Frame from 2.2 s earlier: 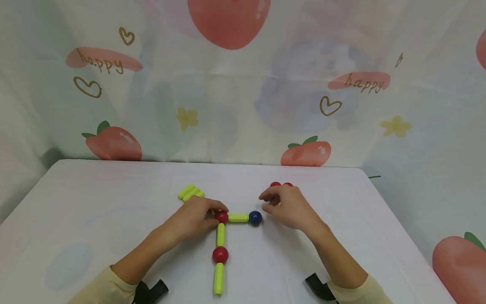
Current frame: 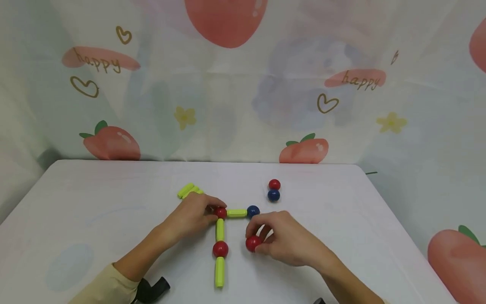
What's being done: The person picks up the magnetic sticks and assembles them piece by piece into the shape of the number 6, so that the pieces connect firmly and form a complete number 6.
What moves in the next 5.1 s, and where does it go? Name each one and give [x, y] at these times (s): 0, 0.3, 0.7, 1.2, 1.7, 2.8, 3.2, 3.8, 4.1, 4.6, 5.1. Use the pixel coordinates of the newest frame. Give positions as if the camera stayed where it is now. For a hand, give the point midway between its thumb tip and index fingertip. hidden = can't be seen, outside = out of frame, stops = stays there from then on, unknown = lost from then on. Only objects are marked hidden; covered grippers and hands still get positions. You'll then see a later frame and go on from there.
red magnetic ball: [253, 243] [235, 277] [223, 301] [220, 301] [220, 300] stops
left hand: [231, 213] [231, 213] [231, 213] [231, 213] [231, 213] [230, 213] [230, 214] [230, 213] [230, 212] [218, 200] [209, 193]
right hand: [259, 243] [241, 277] outside outside outside [233, 269] [255, 216] [260, 212] stops

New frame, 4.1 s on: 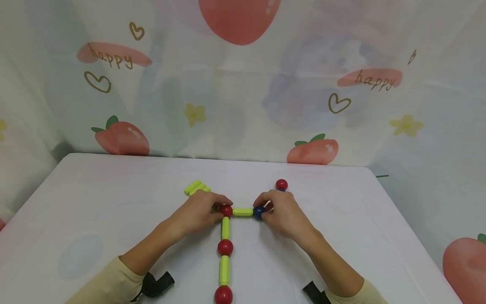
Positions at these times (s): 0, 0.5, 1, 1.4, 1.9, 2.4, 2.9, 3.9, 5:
yellow-green magnetic stick: [205, 189] [204, 190] [203, 191] [204, 192] [205, 195] [210, 200] [221, 205] [247, 233] [249, 246]
left hand: [236, 211] [225, 198] [216, 191] [217, 192] [216, 193] [224, 199] [236, 205] [263, 232] [262, 244]

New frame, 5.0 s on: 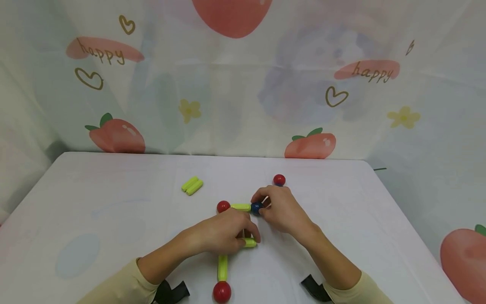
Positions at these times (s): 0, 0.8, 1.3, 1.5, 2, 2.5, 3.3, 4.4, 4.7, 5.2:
yellow-green magnetic stick: [194, 187] [194, 187] [194, 187] [194, 187] [197, 186] [198, 186] [200, 187] [226, 220] [239, 243] [248, 271]
left hand: [260, 240] [260, 245] [258, 240] [250, 223] [214, 187] [208, 186] [210, 186] [241, 221] [251, 244] [262, 272]

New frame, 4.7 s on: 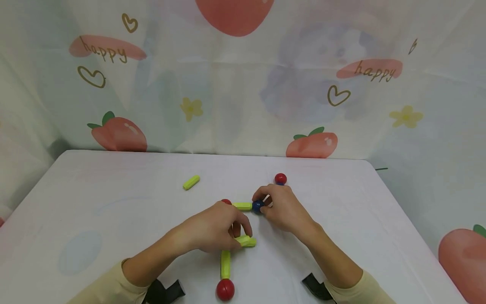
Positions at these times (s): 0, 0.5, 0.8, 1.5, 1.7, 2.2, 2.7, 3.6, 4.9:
yellow-green magnetic stick: [241, 241] [250, 269] [252, 280] [251, 290] stops
left hand: [253, 243] [263, 271] [265, 280] [264, 292] [264, 292] [263, 291] [263, 283] [239, 206] [238, 207]
right hand: [266, 205] [266, 206] [265, 205] [265, 206] [265, 206] [266, 206] [266, 205] [267, 203] [287, 206]

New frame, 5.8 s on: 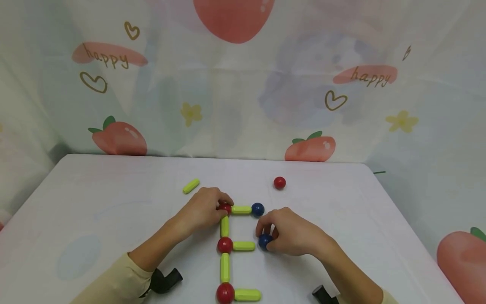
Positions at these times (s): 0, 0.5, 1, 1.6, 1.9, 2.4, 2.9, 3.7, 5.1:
right hand: [271, 243] [266, 247] [260, 248] [259, 246] [258, 247] [259, 246] [258, 243] [258, 243] [264, 206]

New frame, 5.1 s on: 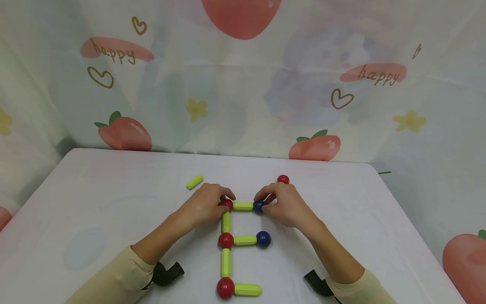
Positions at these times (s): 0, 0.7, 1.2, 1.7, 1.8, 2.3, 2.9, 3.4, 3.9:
yellow-green magnetic stick: [195, 182] [196, 181] [197, 180] [198, 181] [198, 182] [208, 188] [241, 218] [266, 253] [272, 261]
left hand: [240, 205] [221, 184] [210, 180] [208, 180] [209, 181] [219, 187] [253, 214] [277, 247] [281, 253]

